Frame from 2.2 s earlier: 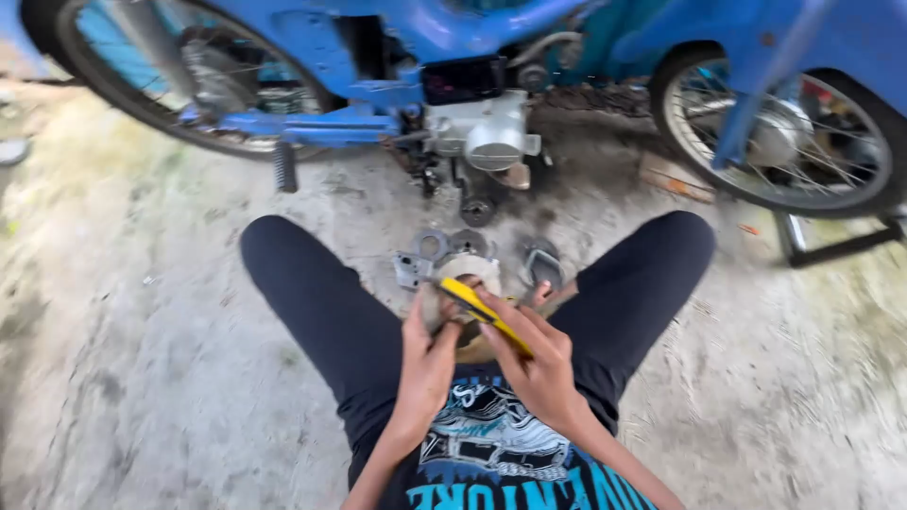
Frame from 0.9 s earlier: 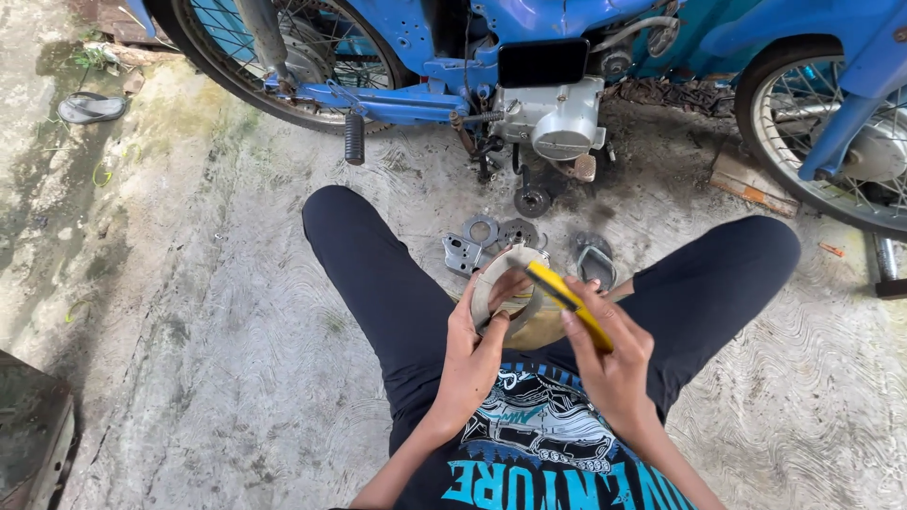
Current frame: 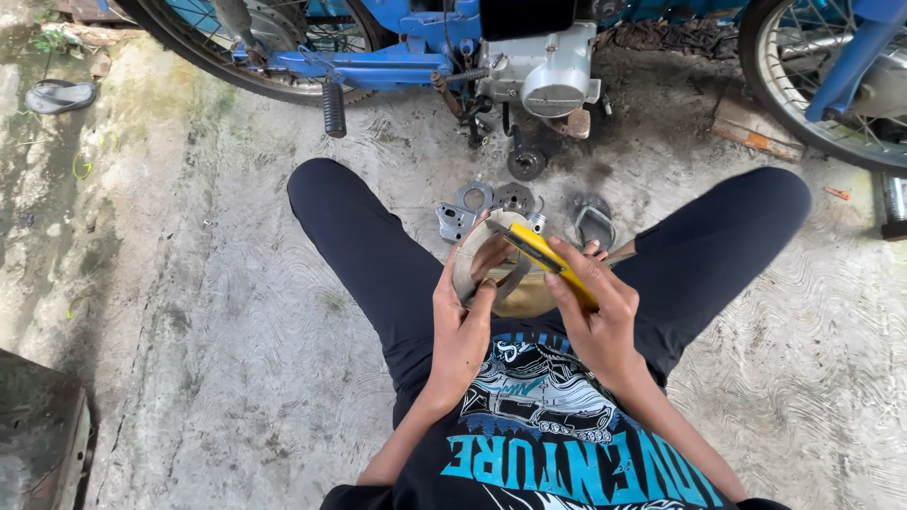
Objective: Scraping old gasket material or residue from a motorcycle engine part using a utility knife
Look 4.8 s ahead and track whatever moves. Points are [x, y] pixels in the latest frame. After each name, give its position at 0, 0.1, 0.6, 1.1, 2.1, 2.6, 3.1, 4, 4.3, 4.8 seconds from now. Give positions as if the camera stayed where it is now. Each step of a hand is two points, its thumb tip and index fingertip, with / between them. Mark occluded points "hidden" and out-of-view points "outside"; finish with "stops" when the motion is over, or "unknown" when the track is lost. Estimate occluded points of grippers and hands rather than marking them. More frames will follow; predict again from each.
yellow utility knife: [548, 262] [538, 270] [554, 253] [551, 260] [681, 205] [686, 197] [678, 201] [659, 207] [645, 208] [613, 228]
grey metal ring plate: [493, 259] [494, 256] [510, 257] [506, 260] [584, 223] [586, 221] [583, 224] [569, 233] [556, 239] [525, 258]
left hand: [493, 275]/[489, 218] [489, 275]/[485, 219] [512, 287]/[499, 223] [504, 284]/[490, 225] [401, 321]/[378, 321] [394, 333]/[387, 338] [399, 357]/[394, 357] [403, 334]/[396, 337] [391, 359]/[390, 349] [528, 275]/[532, 233]
right hand: [548, 271]/[547, 241] [539, 283]/[538, 251] [555, 265]/[558, 234] [552, 271]/[557, 240] [630, 228]/[656, 214] [632, 225]/[660, 213] [628, 229]/[658, 218] [611, 235]/[642, 219] [599, 241]/[627, 220] [577, 261]/[594, 240]

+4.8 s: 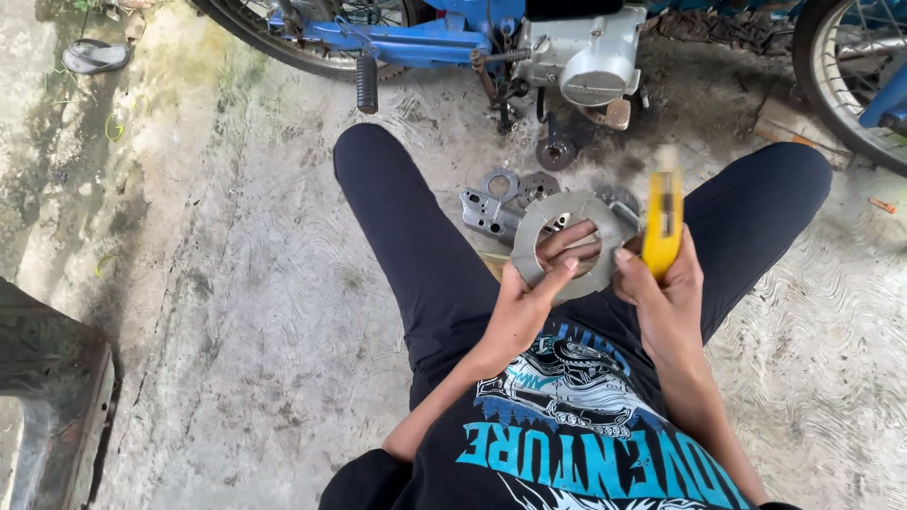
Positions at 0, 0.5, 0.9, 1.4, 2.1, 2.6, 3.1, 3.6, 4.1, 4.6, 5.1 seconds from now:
yellow utility knife: [663, 220] [595, 278] [607, 266] [587, 282] [596, 269] [602, 271] [578, 282] [580, 286] [586, 274] [589, 263] [574, 277]
grey metal ring plate: [567, 245] [545, 256] [538, 267] [541, 271] [543, 279] [544, 280] [528, 270] stops
left hand: [570, 263]/[577, 220] [536, 277]/[544, 225] [536, 289]/[556, 254] [519, 284]/[546, 250] [533, 302]/[560, 271] [533, 292]/[566, 263] [520, 290]/[547, 255] [509, 285]/[535, 255] [510, 291]/[537, 257] [516, 283]/[548, 254] [512, 287]/[537, 265]
right hand: [621, 252]/[641, 231] [607, 292]/[595, 267] [615, 283]/[612, 246] [595, 291]/[581, 268] [603, 289]/[601, 254] [615, 284]/[606, 255] [592, 294]/[576, 269] [592, 299]/[575, 273] [594, 287]/[580, 261] [604, 276]/[589, 247] [586, 289]/[574, 263]

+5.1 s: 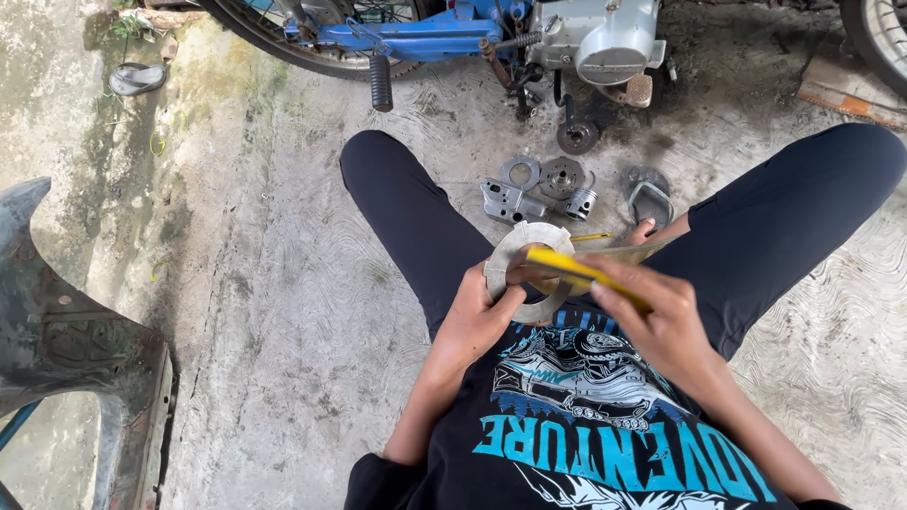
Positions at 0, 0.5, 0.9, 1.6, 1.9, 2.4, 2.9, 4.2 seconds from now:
yellow utility knife: [585, 276] [606, 265] [594, 282] [598, 276] [602, 273] [604, 274] [612, 259] [585, 277]
left hand: [521, 289]/[546, 265] [522, 288]/[546, 243] [525, 292]/[549, 267] [525, 292]/[553, 259] [524, 295]/[556, 269] [525, 293]/[557, 271] [534, 295]/[564, 275] [526, 299]/[549, 262]
right hand: [599, 288]/[585, 262] [618, 277]/[600, 247] [612, 291]/[592, 263] [608, 285]/[591, 256] [614, 283]/[598, 253] [614, 284]/[596, 253] [624, 272]/[606, 239] [592, 297]/[580, 257]

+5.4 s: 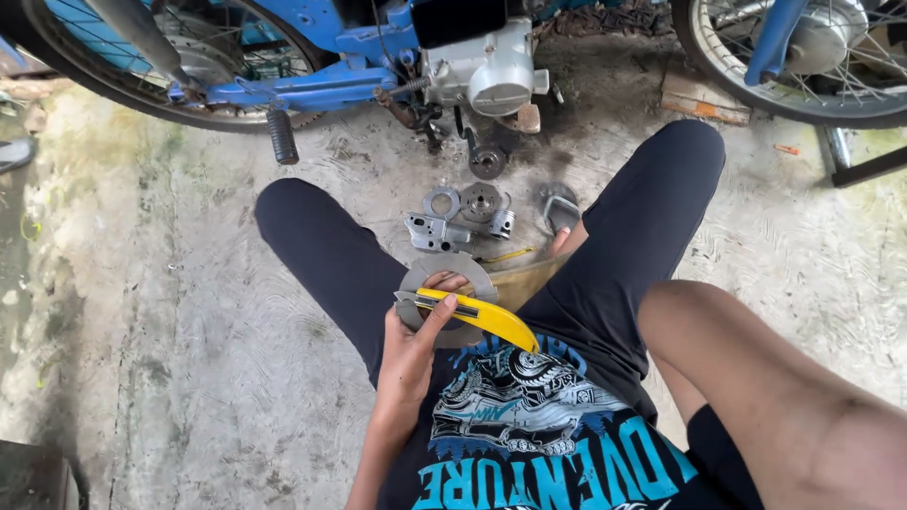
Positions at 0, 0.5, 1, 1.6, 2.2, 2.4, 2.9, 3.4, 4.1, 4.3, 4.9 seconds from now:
yellow utility knife: [476, 315] [473, 314] [475, 316] [484, 310] [510, 316] [516, 311] [521, 310] [516, 309] [509, 305] [502, 313] [500, 317]
left hand: [454, 299]/[448, 272] [452, 302]/[448, 274] [450, 300]/[453, 273] [465, 317]/[458, 279] [471, 331]/[473, 295] [470, 332]/[469, 291] [469, 329]/[472, 292] [461, 320]/[472, 298] [465, 320]/[471, 301] stops

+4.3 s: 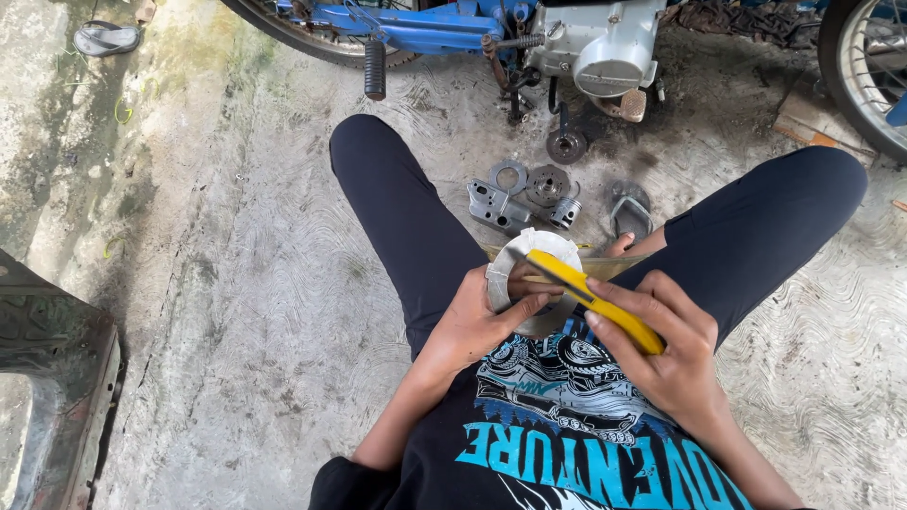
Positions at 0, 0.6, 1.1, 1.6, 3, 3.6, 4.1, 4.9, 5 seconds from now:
yellow utility knife: [592, 297] [590, 301] [590, 300] [594, 301] [598, 300] [600, 298] [595, 295] [603, 280] [598, 288]
left hand: [549, 295]/[556, 280] [550, 294]/[559, 282] [547, 295]/[555, 280] [551, 288]/[562, 282] [544, 286]/[551, 267] stops
right hand: [590, 314]/[589, 288] [589, 316]/[588, 289] [589, 320]/[589, 287] [593, 318]/[591, 290] [595, 318]/[593, 287] [599, 311]/[600, 280] [592, 309]/[592, 278] stops

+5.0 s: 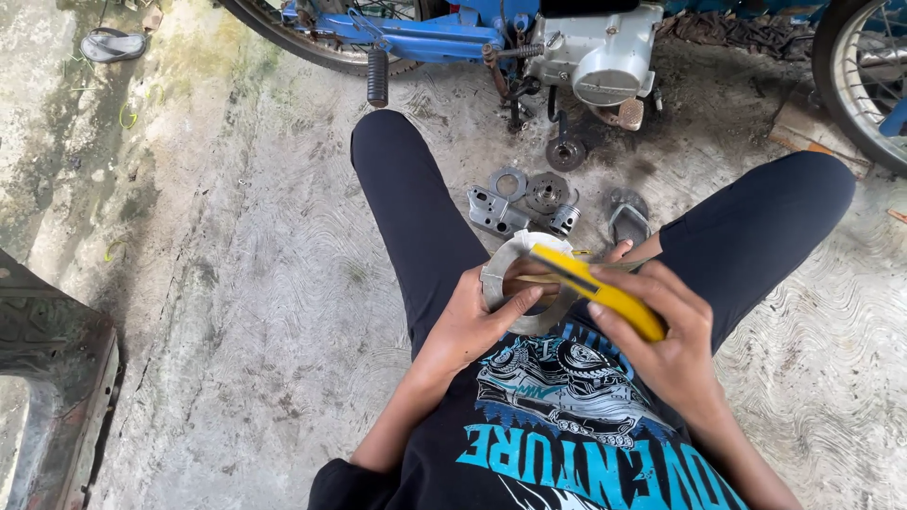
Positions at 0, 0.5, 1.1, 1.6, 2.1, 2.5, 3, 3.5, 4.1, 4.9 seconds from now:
yellow utility knife: [597, 289] [589, 291] [587, 289] [581, 298] [584, 299] [591, 286] [580, 296] [576, 302] [577, 294] [578, 294]
right hand: [590, 309]/[590, 277] [583, 306]/[583, 276] [582, 309]/[581, 279] [580, 315]/[577, 282] [582, 314]/[581, 282] [583, 308]/[584, 278] [578, 313]/[576, 282] [575, 318]/[575, 288] [571, 312]/[570, 282] [575, 309]/[576, 278]

